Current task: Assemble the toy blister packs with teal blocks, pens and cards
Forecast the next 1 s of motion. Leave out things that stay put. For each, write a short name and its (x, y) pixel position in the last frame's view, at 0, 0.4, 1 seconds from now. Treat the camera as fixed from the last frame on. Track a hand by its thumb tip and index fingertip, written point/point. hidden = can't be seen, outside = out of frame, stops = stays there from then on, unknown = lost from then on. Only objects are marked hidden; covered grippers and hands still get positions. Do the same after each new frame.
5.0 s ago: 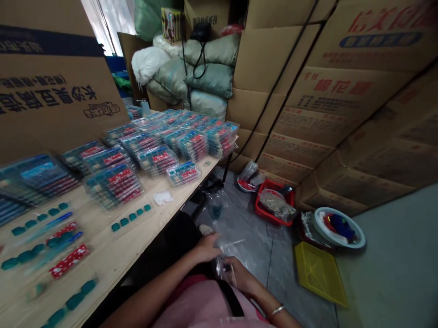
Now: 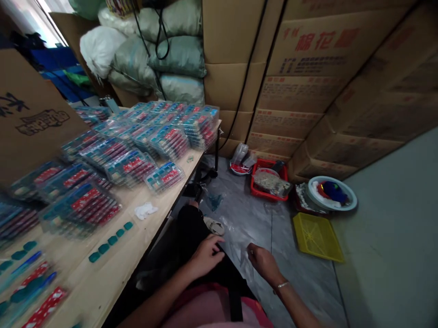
empty clear plastic bag: (236, 246) (254, 258) (253, 266)
left hand: (221, 257)/(227, 246) (186, 218)/(189, 218) (181, 223)/(182, 224)
right hand: (251, 252)/(248, 255) (262, 248)/(261, 253) (263, 258)/(261, 261)

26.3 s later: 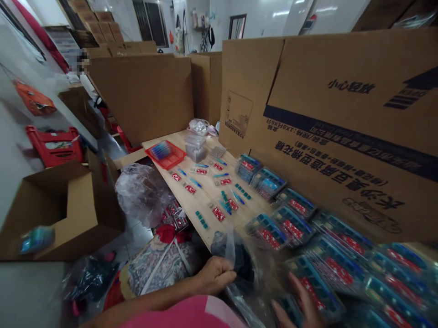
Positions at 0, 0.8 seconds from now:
left hand: (237, 275)/(223, 281) (238, 274)/(232, 287)

